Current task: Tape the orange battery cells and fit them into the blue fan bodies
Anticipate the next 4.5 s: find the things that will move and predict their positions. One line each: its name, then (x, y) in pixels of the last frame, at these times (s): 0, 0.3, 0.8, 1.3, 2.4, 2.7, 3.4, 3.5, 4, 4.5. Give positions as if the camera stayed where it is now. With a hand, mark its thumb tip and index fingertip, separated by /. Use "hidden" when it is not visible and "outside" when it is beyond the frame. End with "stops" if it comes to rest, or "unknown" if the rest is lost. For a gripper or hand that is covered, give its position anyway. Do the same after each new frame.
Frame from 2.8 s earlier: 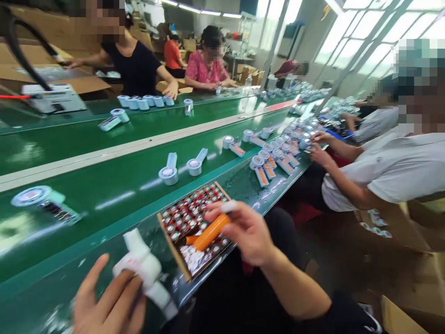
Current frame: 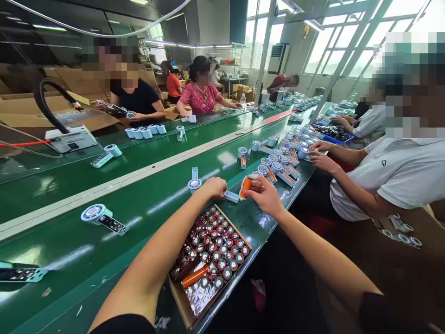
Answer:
white tape roll: hidden hidden hidden hidden hidden outside outside (132, 332) outside (164, 328)
orange battery cell: (245, 187) (239, 189) (231, 188) hidden hidden hidden (252, 167) stops
light blue fan body: (228, 195) (230, 196) (225, 190) (225, 188) (222, 188) (236, 164) (249, 161) stops
left hand: (223, 200)/(224, 196) (224, 200)/(226, 196) (225, 180)/(224, 181) (223, 179)/(222, 180) (209, 192)/(204, 185) (148, 236)/(150, 232) outside outside outside outside
right hand: (246, 193)/(249, 180) (236, 195)/(235, 187) (234, 192)/(233, 185) (230, 194)/(225, 186) (234, 198)/(238, 199) (239, 169)/(244, 169) (238, 213)/(231, 204) (227, 265)/(220, 241) outside (204, 277)/(200, 271)

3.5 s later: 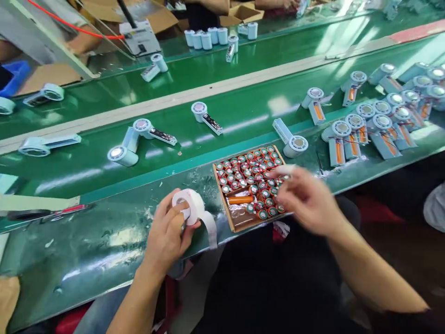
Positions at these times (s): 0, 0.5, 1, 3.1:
white tape roll: (187, 207) (176, 212) (211, 215) hidden
orange battery cell: hidden hidden (247, 190) (353, 208)
left hand: (192, 219)/(188, 221) (182, 224)/(189, 218) (202, 227)/(216, 226) (296, 140)/(293, 130)
right hand: (274, 197)/(270, 174) (228, 240)/(232, 233) (248, 197)/(243, 191) (353, 211)/(357, 198)

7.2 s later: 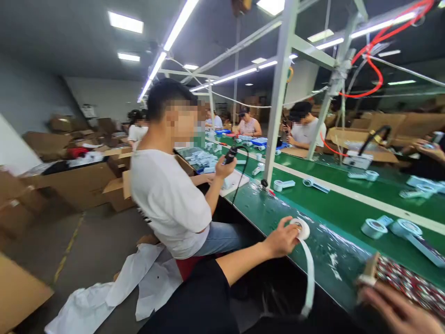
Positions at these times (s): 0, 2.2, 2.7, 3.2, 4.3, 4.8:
white tape roll: (300, 229) (350, 251) (360, 263) (373, 277) (317, 219) (337, 223)
left hand: (298, 240)/(299, 237) (339, 253)/(346, 257) unknown

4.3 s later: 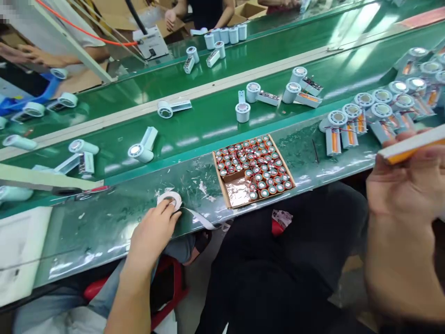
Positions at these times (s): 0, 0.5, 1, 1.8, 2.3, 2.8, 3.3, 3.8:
orange battery cell: (416, 147) (327, 188) (324, 192) (304, 237) (263, 246) (342, 208) (337, 179) (332, 188)
light blue fan body: (242, 109) (242, 109) (242, 109) (242, 109) (242, 109) (242, 109) (269, 92) (253, 111)
left hand: (180, 210)/(183, 208) (191, 207)/(191, 208) (205, 231)/(210, 237) (245, 208)/(244, 225) (257, 215)/(251, 227) (264, 119)/(260, 114) (273, 100)/(259, 93) (241, 120)/(240, 116)
right hand: (418, 143)/(409, 139) (320, 191)/(326, 184) (318, 193)/(325, 186) (311, 263)/(286, 203) (263, 267)/(260, 245) (345, 214)/(342, 189) (327, 186)/(342, 177) (332, 195)/(332, 178)

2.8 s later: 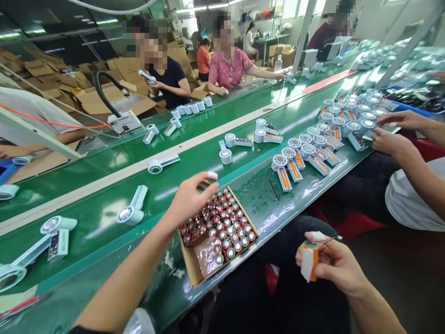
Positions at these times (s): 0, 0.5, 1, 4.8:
orange battery cell: (311, 261) (298, 227) (288, 246) (374, 234)
light blue fan body: (225, 153) (225, 154) (215, 170) (289, 210)
left hand: (219, 186)/(217, 180) (234, 156)/(223, 152) (211, 178)/(211, 174) (278, 191)/(270, 191)
right hand: (316, 268)/(305, 238) (294, 234)/(298, 227) (292, 254)/(284, 236) (314, 221)/(317, 188)

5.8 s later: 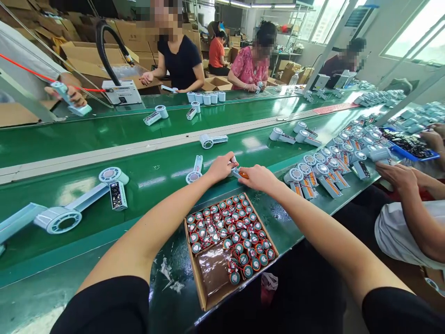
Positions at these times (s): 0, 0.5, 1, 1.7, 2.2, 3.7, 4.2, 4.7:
white tape roll: hidden hidden hidden hidden hidden (95, 331) outside (148, 312)
orange battery cell: (243, 173) (249, 174) (249, 172) (264, 165) (257, 169) (278, 167) stops
light blue fan body: (236, 173) (241, 173) (243, 173) (251, 169) (252, 168) (272, 161) stops
light blue fan body: (211, 141) (211, 141) (211, 141) (211, 141) (211, 141) (261, 192) (271, 203) (271, 203)
light blue fan body: (195, 173) (195, 173) (195, 173) (195, 173) (195, 173) (168, 236) (177, 238) (177, 238)
left hand: (237, 163)/(235, 164) (239, 164)/(240, 164) (243, 163)/(245, 162) (248, 161)/(249, 161) (251, 161)/(253, 160) (172, 260)/(179, 230) outside outside/(163, 316)
right hand: (241, 179)/(240, 173) (247, 170)/(247, 172) (253, 172)/(253, 169) (261, 166)/(258, 157) (255, 173)/(255, 171) (270, 196)/(256, 194) (259, 302)/(249, 267) outside

